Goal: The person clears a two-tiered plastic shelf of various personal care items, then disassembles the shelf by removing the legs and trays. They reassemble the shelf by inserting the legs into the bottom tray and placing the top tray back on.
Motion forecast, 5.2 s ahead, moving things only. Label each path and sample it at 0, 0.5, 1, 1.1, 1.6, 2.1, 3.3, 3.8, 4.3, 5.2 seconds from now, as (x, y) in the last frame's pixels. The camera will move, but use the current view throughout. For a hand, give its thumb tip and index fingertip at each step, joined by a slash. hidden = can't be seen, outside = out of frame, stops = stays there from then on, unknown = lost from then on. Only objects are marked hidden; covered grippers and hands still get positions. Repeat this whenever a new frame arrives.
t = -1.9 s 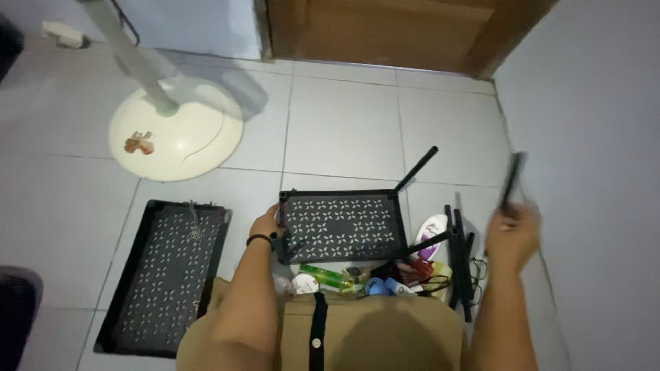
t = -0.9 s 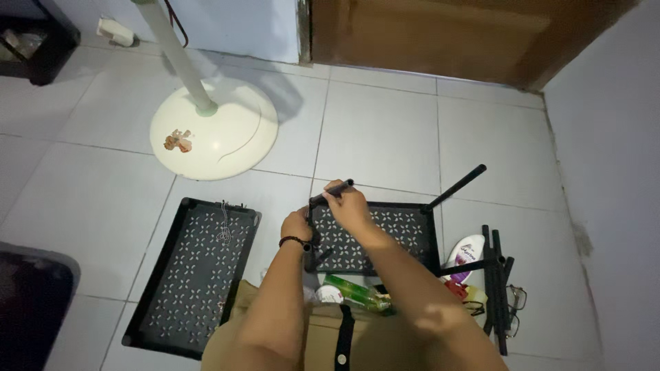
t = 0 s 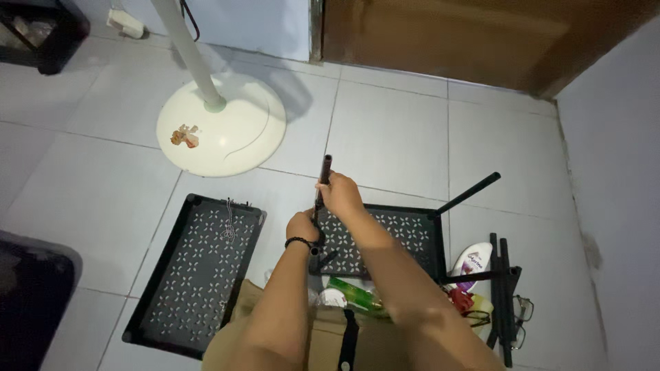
black perforated shelf tray with hooks: (198, 274) (198, 274) (198, 274) (198, 274) (198, 274) (198, 274) (198, 274) (197, 277) (189, 265) (390, 196)
thin silver chain necklace: (229, 224) (229, 224) (229, 224) (229, 224) (229, 224) (229, 224) (229, 224) (229, 224) (227, 223) (464, 199)
left hand: (310, 224)/(315, 206) (311, 224)/(315, 207) (315, 225)/(317, 208) (314, 226)/(315, 207) (313, 222)/(313, 208) (320, 196)/(329, 194) (242, 266)/(238, 254) (164, 336)/(100, 347) (170, 337)/(138, 338) (279, 199)/(280, 193)
right hand: (317, 185)/(325, 181) (328, 186)/(329, 174) (334, 199)/(331, 195) (333, 198)/(330, 194) (370, 189)/(361, 189) (592, 260)/(587, 249) (484, 291)/(491, 273) (504, 283)/(499, 269) (502, 284)/(497, 270) (549, 238)/(543, 222)

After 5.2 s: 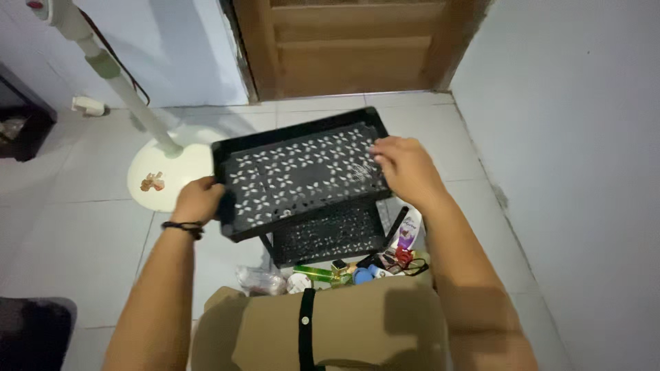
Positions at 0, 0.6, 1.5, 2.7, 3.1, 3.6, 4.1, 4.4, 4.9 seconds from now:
black perforated shelf tray with hooks: (304, 173) (330, 182) stops
thin silver chain necklace: (363, 168) (391, 169) (421, 224) hidden hidden hidden hidden hidden hidden
left hand: (222, 187)/(224, 187) (251, 186)/(252, 187) (255, 190)/(254, 185) (250, 188)/(248, 183) (250, 187)/(248, 182) (251, 184)/(247, 180) (255, 179)/(249, 176) (253, 174)/(250, 175) (249, 209)/(263, 217)
right hand: (380, 158)/(373, 150) (423, 139)/(421, 140) (424, 215)/(424, 219) (417, 195)/(411, 186) (414, 196)/(410, 188) (393, 168)/(398, 148) (398, 173)/(391, 154) stops

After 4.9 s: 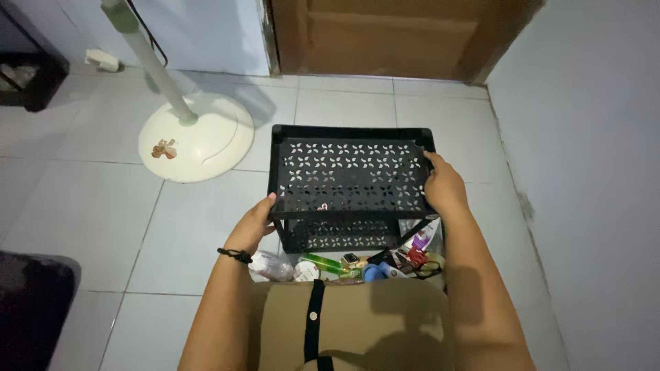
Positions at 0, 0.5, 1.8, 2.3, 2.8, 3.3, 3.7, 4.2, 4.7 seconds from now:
left hand: (270, 194)/(283, 201) (271, 195)/(283, 199) (276, 222)/(261, 188) (273, 218)/(281, 211) (271, 215)/(287, 209) (271, 216)/(286, 214) (272, 217)/(285, 214) (262, 208)/(278, 212) (275, 162)/(276, 146)
right hand: (435, 175)/(428, 154) (435, 169)/(428, 150) (435, 172)/(426, 150) (316, 206)/(307, 195) (279, 219)/(265, 208) (278, 220)/(267, 211) (284, 221)/(265, 211) (315, 192)/(306, 172) (287, 149)/(266, 130)

